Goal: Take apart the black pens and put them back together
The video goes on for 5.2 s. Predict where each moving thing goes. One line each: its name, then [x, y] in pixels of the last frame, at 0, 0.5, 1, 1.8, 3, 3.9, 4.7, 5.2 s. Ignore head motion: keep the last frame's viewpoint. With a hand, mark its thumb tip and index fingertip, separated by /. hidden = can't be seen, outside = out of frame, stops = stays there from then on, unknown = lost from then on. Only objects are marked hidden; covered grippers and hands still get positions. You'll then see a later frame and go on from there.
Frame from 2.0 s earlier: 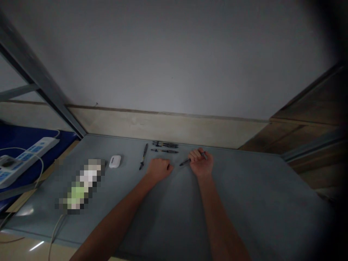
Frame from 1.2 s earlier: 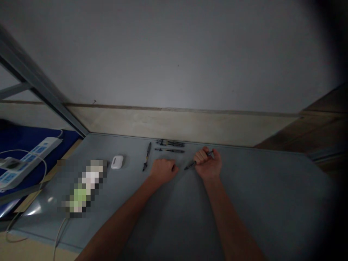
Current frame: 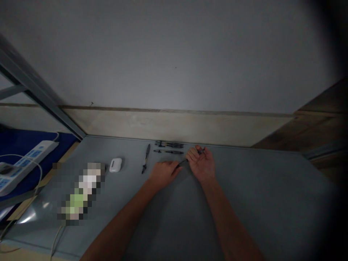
black pen: [189, 159] [170, 152] [139, 151] [141, 159] stops
black pen: [169, 152] [169, 152] [169, 152] [168, 153] [168, 159] stops
left hand: [182, 168]/[178, 167] [160, 150]/[165, 152] [139, 141]/[141, 148] [142, 147]/[139, 149] [169, 160]/[167, 161] [170, 160]/[169, 161] stops
right hand: [204, 146]/[200, 149] [188, 150]/[183, 161] [180, 154]/[179, 161] [175, 158]/[174, 154] [173, 162]/[169, 163] [177, 162]/[176, 152] [179, 160]/[176, 155] [179, 159]/[175, 154]

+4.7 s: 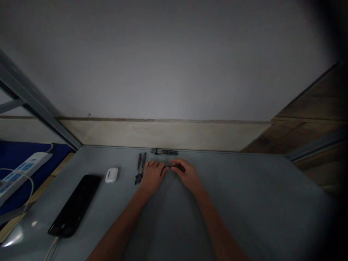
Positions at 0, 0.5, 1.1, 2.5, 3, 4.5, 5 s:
black pen: [164, 167] [164, 166] [163, 165] [161, 167] [161, 168] [155, 167] [154, 167]
black pen grip section: hidden hidden [179, 165] [185, 160] [182, 157] stops
left hand: [168, 168]/[165, 169] [168, 168]/[165, 168] [166, 167]/[166, 167] [166, 166]/[163, 170] [167, 168]/[165, 169] [161, 161]/[159, 170] [160, 163]/[158, 170]
right hand: [174, 167]/[171, 162] [174, 166]/[170, 161] [176, 163]/[173, 161] [186, 160]/[183, 158] [182, 160]/[179, 169] stops

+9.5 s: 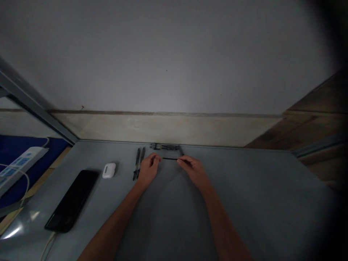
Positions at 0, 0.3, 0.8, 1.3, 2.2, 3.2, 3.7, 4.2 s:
black pen: [152, 162] [152, 161] [153, 163] [161, 164] [159, 163] [156, 160] [151, 157] [152, 158]
left hand: [158, 156]/[160, 161] [158, 156]/[161, 161] [160, 157]/[162, 162] [169, 163]/[169, 163] [166, 166]/[167, 163] [163, 161]/[167, 159] [154, 153]/[158, 158] [155, 156]/[161, 159]
right hand: [179, 159]/[177, 162] [179, 159]/[177, 164] [182, 157]/[179, 165] [187, 153]/[184, 156] [175, 164]/[175, 169] [175, 162]/[176, 163] [182, 156]/[181, 151] [180, 156]/[181, 151]

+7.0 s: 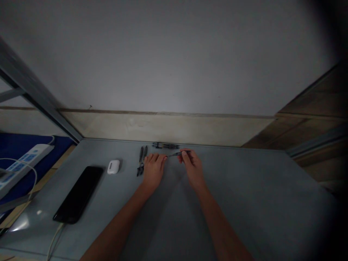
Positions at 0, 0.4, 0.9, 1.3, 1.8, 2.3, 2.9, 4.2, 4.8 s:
left hand: [165, 158]/[165, 158] [167, 159]/[166, 159] [169, 163]/[170, 157] [169, 162]/[168, 162] [170, 163]/[168, 161] [173, 167]/[171, 161] [172, 165]/[171, 161] [170, 163]/[170, 159] [161, 155]/[166, 150]
right hand: [184, 152]/[181, 150] [181, 152]/[178, 151] [172, 159]/[171, 159] [172, 159]/[172, 166] [173, 159]/[174, 166] [173, 158]/[177, 170] [174, 158]/[178, 170] [173, 157]/[175, 166] [167, 163]/[163, 160]

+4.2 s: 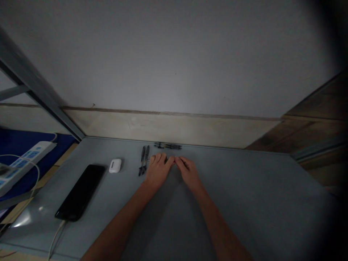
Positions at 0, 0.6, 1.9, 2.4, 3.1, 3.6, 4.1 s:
black pen: [168, 159] [163, 158] [190, 162] [187, 161] stops
left hand: [173, 163]/[172, 159] [164, 155]/[169, 150] [171, 160]/[173, 164] [176, 166]/[176, 166] stops
right hand: [176, 157]/[178, 167] [169, 163]/[165, 160] [208, 151]/[201, 159] [204, 151]/[201, 157] stops

